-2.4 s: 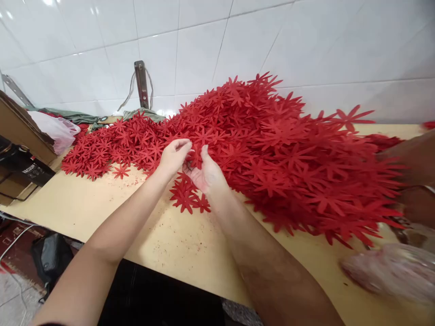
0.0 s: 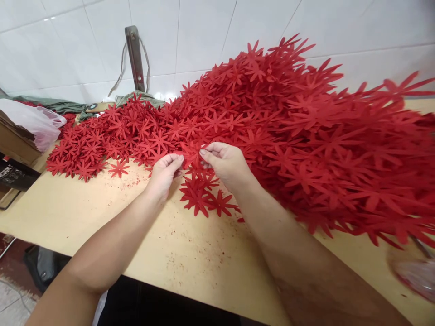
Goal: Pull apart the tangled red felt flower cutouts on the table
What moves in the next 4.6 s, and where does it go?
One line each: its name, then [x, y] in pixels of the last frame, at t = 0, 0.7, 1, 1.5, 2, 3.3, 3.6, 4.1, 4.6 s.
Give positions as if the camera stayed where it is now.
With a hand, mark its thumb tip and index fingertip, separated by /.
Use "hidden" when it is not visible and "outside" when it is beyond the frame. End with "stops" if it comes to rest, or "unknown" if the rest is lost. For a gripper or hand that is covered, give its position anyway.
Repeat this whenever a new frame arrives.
right hand: [191, 150]/[199, 154] [185, 157]/[193, 154] [201, 148]/[206, 147] [204, 146]/[210, 147] [186, 156]/[194, 154] [207, 148]/[220, 160] [204, 144]/[208, 154] [190, 150]/[195, 156] [202, 141]/[207, 146]

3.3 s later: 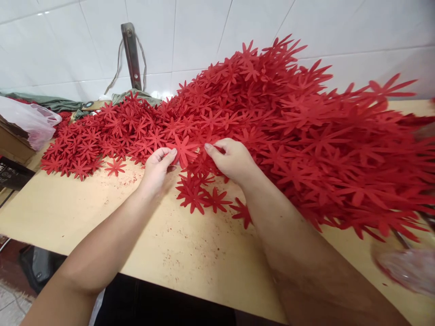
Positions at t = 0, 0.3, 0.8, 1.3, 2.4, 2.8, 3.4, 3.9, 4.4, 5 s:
small stack of red felt flower cutouts: [184, 150] [185, 151] [189, 152] [189, 152] [180, 158] [181, 157] [188, 154] [189, 152] [188, 155] [173, 150]
left hand: [177, 150]/[174, 158] [178, 151]/[175, 158] [187, 152]/[181, 159] [180, 153]/[176, 160] [189, 155]/[182, 154] [190, 152]/[185, 156] [193, 157]/[187, 157] [186, 154]/[185, 160] [185, 154]/[186, 153] [173, 148]/[170, 151]
right hand: [203, 146]/[215, 158] [199, 143]/[204, 153] [185, 148]/[190, 155] [197, 139]/[203, 144] [202, 136]/[208, 147] [196, 143]/[199, 141] [190, 143]/[193, 147] [190, 147]/[196, 149] [197, 139]/[200, 155] [192, 154]/[202, 153]

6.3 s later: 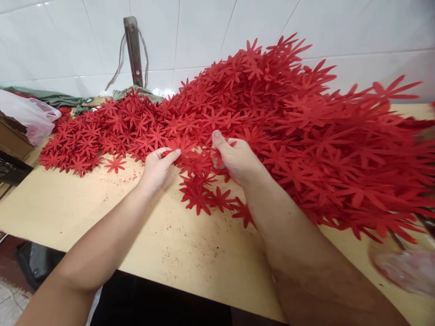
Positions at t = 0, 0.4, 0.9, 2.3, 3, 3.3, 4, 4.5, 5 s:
left hand: [185, 150]/[180, 156] [194, 153]/[188, 158] [190, 152]/[187, 160] [190, 153]/[187, 156] [192, 152]/[188, 155] [189, 150]/[185, 153] [195, 157]/[189, 160] [192, 156]/[186, 157] [196, 158]/[190, 158]
right hand: [212, 130]/[220, 152] [188, 151]/[191, 149] [207, 136]/[216, 145] [209, 133]/[217, 137] [192, 151]/[201, 144] [193, 148]/[203, 145] [186, 151]/[196, 148] [193, 146]/[194, 141] [188, 152]/[192, 148]

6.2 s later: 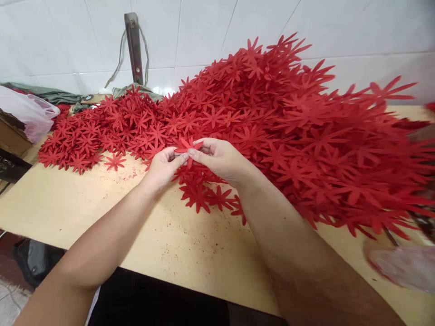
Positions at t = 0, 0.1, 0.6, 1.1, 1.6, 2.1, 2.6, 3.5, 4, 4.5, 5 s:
small stack of red felt flower cutouts: [188, 149] [190, 149] [192, 150] [190, 150] [193, 151] [189, 153] [185, 149] [190, 156] [187, 154] [188, 162] hidden
left hand: [196, 153]/[187, 156] [196, 153]/[186, 158] [195, 151]/[182, 159] [191, 150]/[185, 154] [191, 148]/[185, 157] [191, 147]/[181, 158] [187, 144]/[179, 158] [190, 145]/[175, 160] [186, 145]/[181, 157] [198, 163]/[193, 165] [192, 162]/[189, 155]
right hand: [183, 151]/[189, 152] [186, 151]/[194, 150] [203, 135]/[208, 143] [210, 132]/[209, 139] [189, 142]/[202, 149] [207, 133]/[214, 142] [178, 156]/[188, 154] [204, 139]/[214, 137] [182, 158]/[184, 148] [226, 141]/[221, 131] [165, 137]/[169, 133]

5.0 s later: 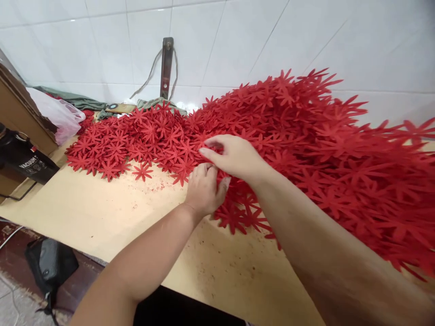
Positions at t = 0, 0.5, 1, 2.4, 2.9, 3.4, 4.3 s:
red felt flower cutout: hidden [210, 134] [347, 174] outside hidden hidden [243, 170]
left hand: [227, 179]/[221, 171] [219, 179]/[216, 166] [222, 170]/[227, 170] [235, 174]/[233, 172] [234, 174]/[232, 172] [243, 174]/[248, 174] [240, 167]/[242, 168]
right hand: [200, 152]/[202, 147] [205, 136]/[202, 136] [319, 177]/[314, 171] outside unknown

